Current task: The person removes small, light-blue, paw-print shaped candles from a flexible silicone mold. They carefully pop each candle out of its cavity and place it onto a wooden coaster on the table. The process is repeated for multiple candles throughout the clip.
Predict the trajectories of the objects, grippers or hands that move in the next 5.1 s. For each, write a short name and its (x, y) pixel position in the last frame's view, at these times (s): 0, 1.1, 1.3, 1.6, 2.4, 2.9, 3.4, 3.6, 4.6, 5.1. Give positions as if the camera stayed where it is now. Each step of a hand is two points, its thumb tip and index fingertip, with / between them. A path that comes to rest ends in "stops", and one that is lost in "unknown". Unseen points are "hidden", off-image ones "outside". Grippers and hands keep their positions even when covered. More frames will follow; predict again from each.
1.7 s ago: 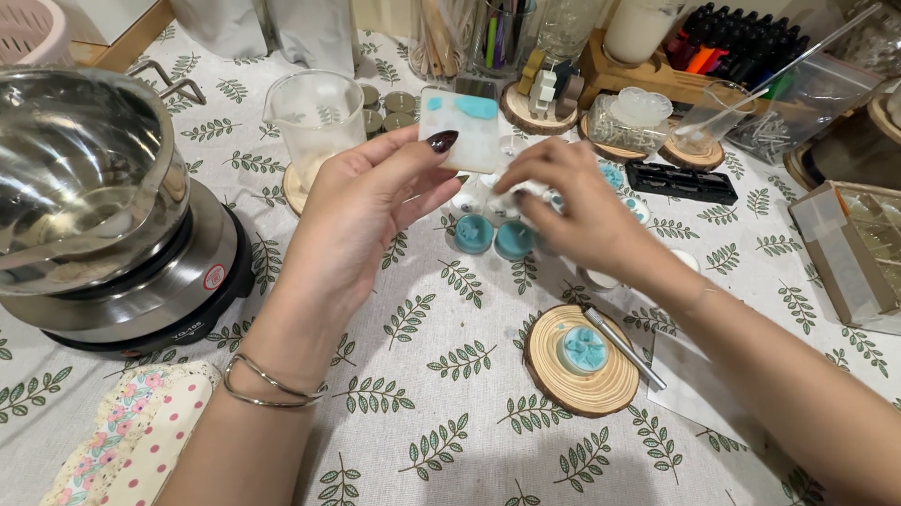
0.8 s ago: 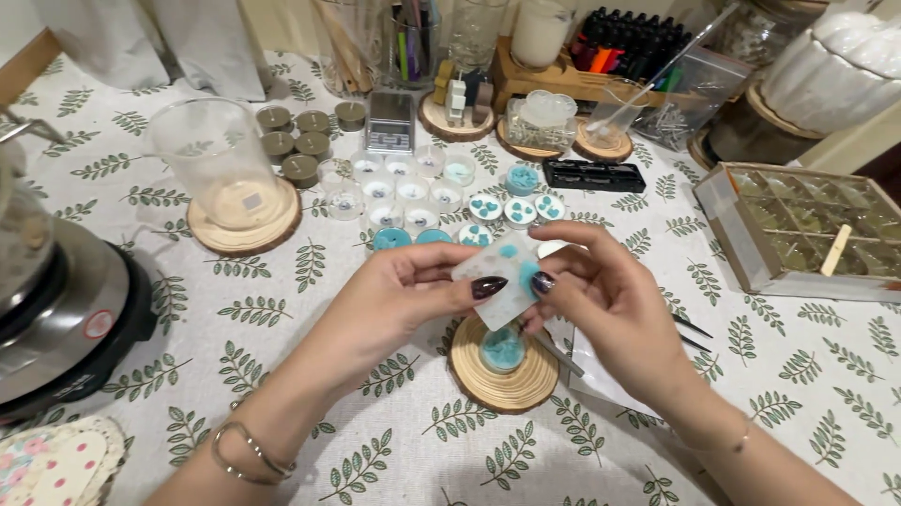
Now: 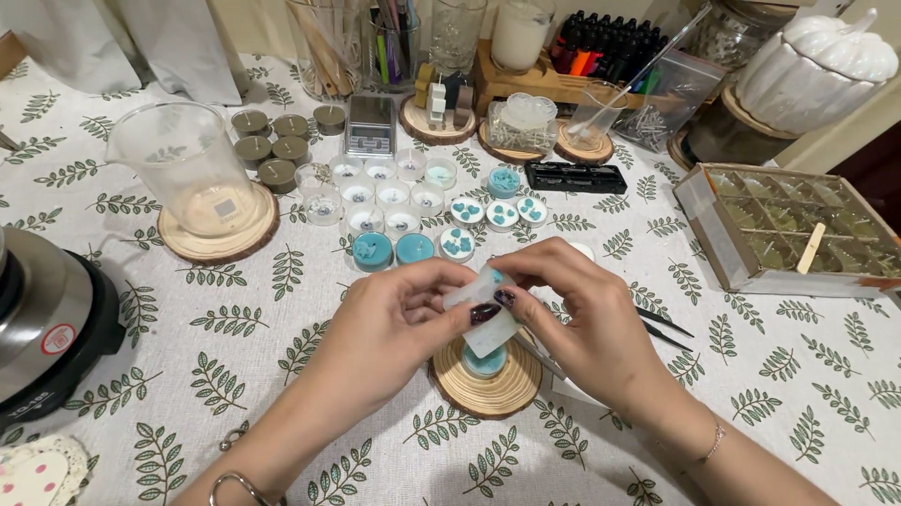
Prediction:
translucent square silicone mold: (483, 311) (430, 240) (314, 158) (301, 157) (299, 161) (359, 198) (468, 291) (470, 290) (454, 323) (447, 315)
small light-blue wax paw print: (497, 277) (514, 239) (484, 217) (412, 218) (374, 241) hidden hidden hidden hidden hidden
left hand: (476, 313)/(486, 295) (399, 255)/(407, 234) (288, 161)/(311, 147) (266, 162)/(296, 150) (265, 167)/(296, 156) (334, 205)/(361, 193) (475, 317)/(496, 297) (473, 318)/(491, 294) (448, 304)/(453, 338) (444, 295)/(451, 327)
right hand: (507, 299)/(493, 265) (532, 250)/(514, 240) (497, 218)/(482, 215) (423, 220)/(416, 219) (381, 243)/(383, 236) (453, 198)/(431, 191) (532, 291)/(510, 254) (531, 294)/(513, 262) (500, 350)/(481, 327) (509, 346)/(501, 337)

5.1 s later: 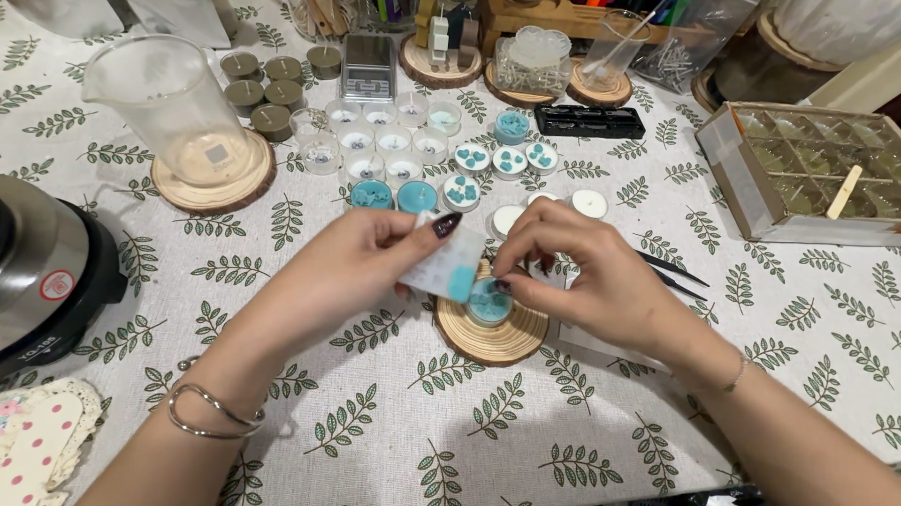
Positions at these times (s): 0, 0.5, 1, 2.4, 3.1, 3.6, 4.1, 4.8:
translucent square silicone mold: (443, 257) (433, 233) (460, 226) (464, 225) (470, 232) (471, 235) (474, 238) (462, 237)
left hand: (440, 236)/(448, 270) (422, 207)/(429, 249) (450, 238)/(469, 228) (458, 240)/(476, 215) (466, 246)/(480, 222) (468, 249)/(478, 228) (467, 254)/(477, 226) (457, 244)/(466, 232)
right hand: (508, 288)/(501, 280) (506, 309)/(496, 291) (523, 247)/(510, 202) (504, 269)/(494, 212) (506, 265)/(496, 219) (503, 261)/(492, 227) (508, 258)/(498, 232) (518, 243)/(494, 230)

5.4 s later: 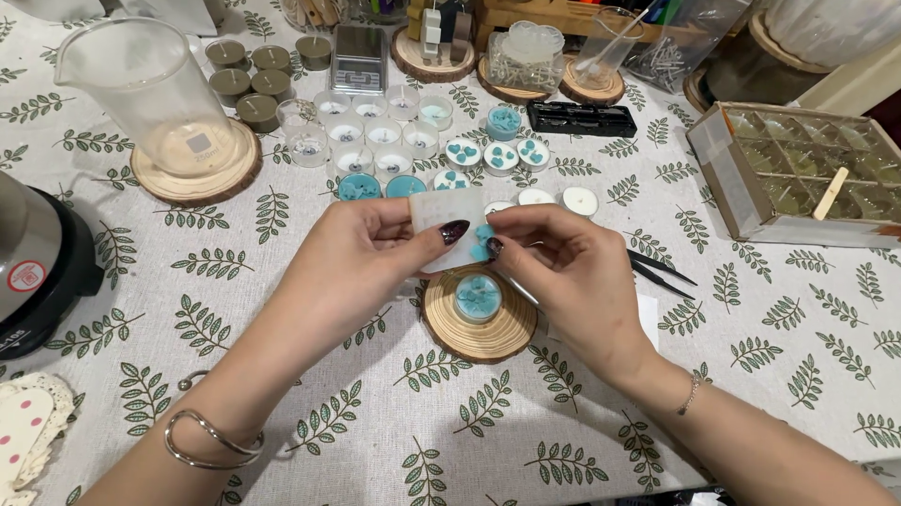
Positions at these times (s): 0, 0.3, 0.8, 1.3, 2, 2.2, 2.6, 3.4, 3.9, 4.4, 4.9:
translucent square silicone mold: (449, 231) (444, 228) (385, 292) hidden hidden hidden (375, 298) stops
small light-blue wax paw print: (484, 232) (491, 234) (490, 250) (492, 267) (487, 269) (488, 270) (492, 271) (484, 281) (472, 295) hidden hidden
small light-blue wax paw print: hidden hidden hidden hidden hidden hidden (439, 219) (430, 205) (430, 206) (436, 214) (475, 249)
left hand: (447, 235)/(459, 221) (445, 232)/(450, 223) (396, 263)/(384, 245) (475, 272)/(458, 282) (471, 266)/(467, 286) (469, 268)/(464, 289) (431, 210)/(442, 237) (416, 190)/(427, 230) (414, 191)/(429, 229) (420, 197)/(435, 232) (465, 245)/(474, 264)
right hand: (501, 249)/(491, 224) (508, 253)/(499, 222) (515, 264)/(493, 225) (503, 271)/(488, 230) (506, 271)/(488, 230) (504, 269)/(488, 230) (498, 283)/(487, 263) (499, 283)/(488, 272) (491, 298)/(472, 288) (485, 285)/(469, 274) (499, 264)/(479, 236)

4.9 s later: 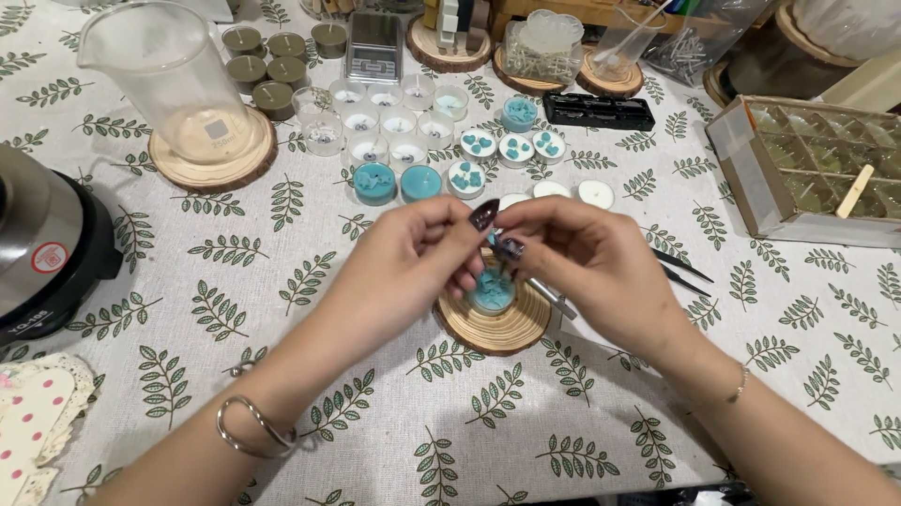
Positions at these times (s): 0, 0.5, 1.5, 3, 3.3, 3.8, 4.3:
small light-blue wax paw print: (491, 238) (495, 240) (416, 145) (440, 177) (448, 179) (447, 179) (496, 228)
left hand: (481, 233)/(490, 253) (483, 234)/(498, 247) (393, 143)/(417, 161) (418, 173)/(442, 192) (423, 176)/(445, 196) (423, 177)/(445, 195) (467, 219)/(491, 241)
right hand: (516, 253)/(496, 224) (515, 255)/(499, 223) (507, 290)/(501, 278) (542, 229)/(525, 207) (522, 287)/(500, 280) (523, 293)/(498, 290) (512, 243)/(504, 213)

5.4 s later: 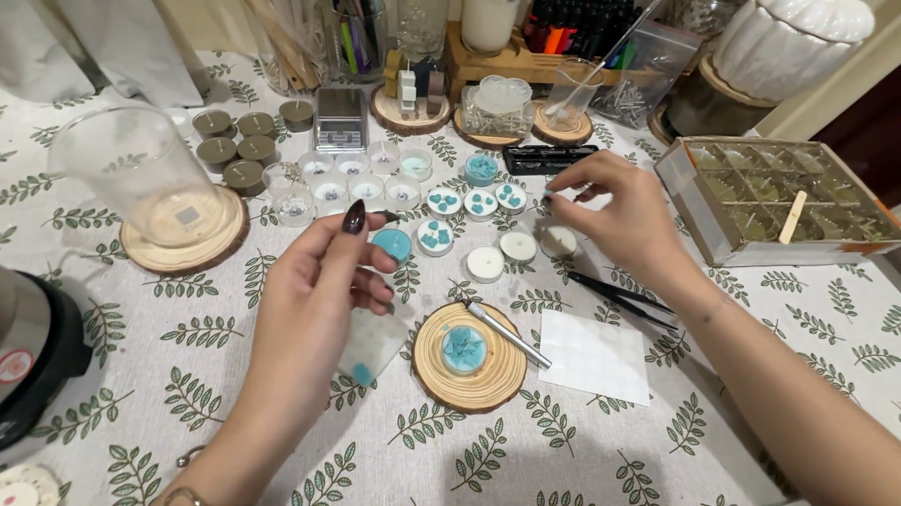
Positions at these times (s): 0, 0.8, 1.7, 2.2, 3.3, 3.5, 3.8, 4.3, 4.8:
small light-blue wax paw print: (546, 198) (524, 191) (525, 197) hidden hidden hidden hidden hidden hidden
left hand: (358, 234)/(388, 226) (356, 232)/(381, 228) (294, 195)/(311, 187) (282, 194)/(306, 195) (292, 210)/(290, 186) (300, 211)/(296, 191) (298, 216)/(297, 195) (311, 219)/(307, 197) (316, 221)/(312, 198)
right hand: (555, 208)/(557, 193) (536, 195)/(523, 186) (542, 201)/(531, 199) (538, 203)/(523, 190) (359, 412)/(330, 308) (372, 357)/(353, 302) (537, 182)/(535, 179) (533, 195)/(532, 194) (527, 191)/(528, 188)

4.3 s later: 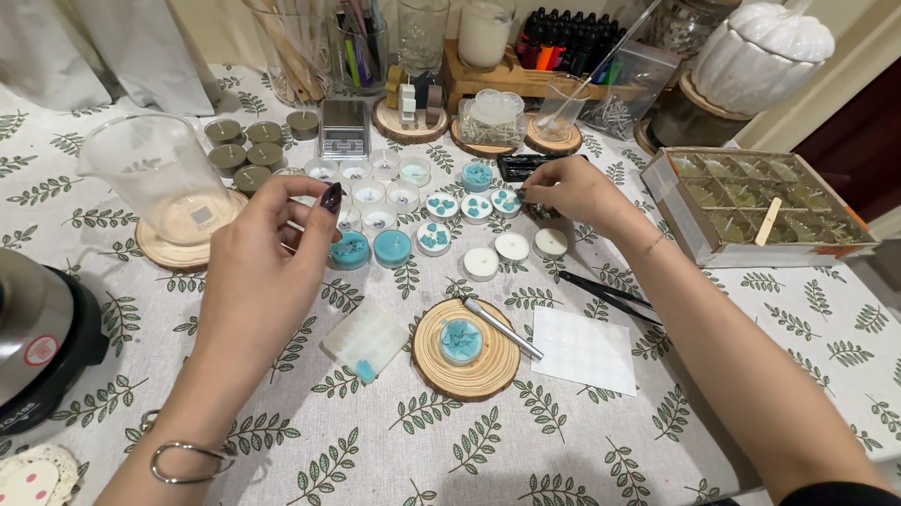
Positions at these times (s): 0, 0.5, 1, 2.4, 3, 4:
white tealight candle: (511, 247) (511, 247) (511, 247) (511, 247) (499, 238) (493, 233)
white tealight candle: (550, 242) (550, 242) (550, 242) (531, 234) (527, 236) (524, 232)
left hand: (326, 214)/(323, 194) (331, 216)/(327, 196) (328, 215)/(324, 195) (352, 306)/(334, 299) (344, 305)/(327, 306) (359, 296)/(347, 303)
right hand: (528, 198)/(528, 197) (523, 194)/(524, 192) (532, 186)/(528, 186) (522, 255)/(530, 224) (491, 271)/(497, 229) (434, 335)/(418, 299)

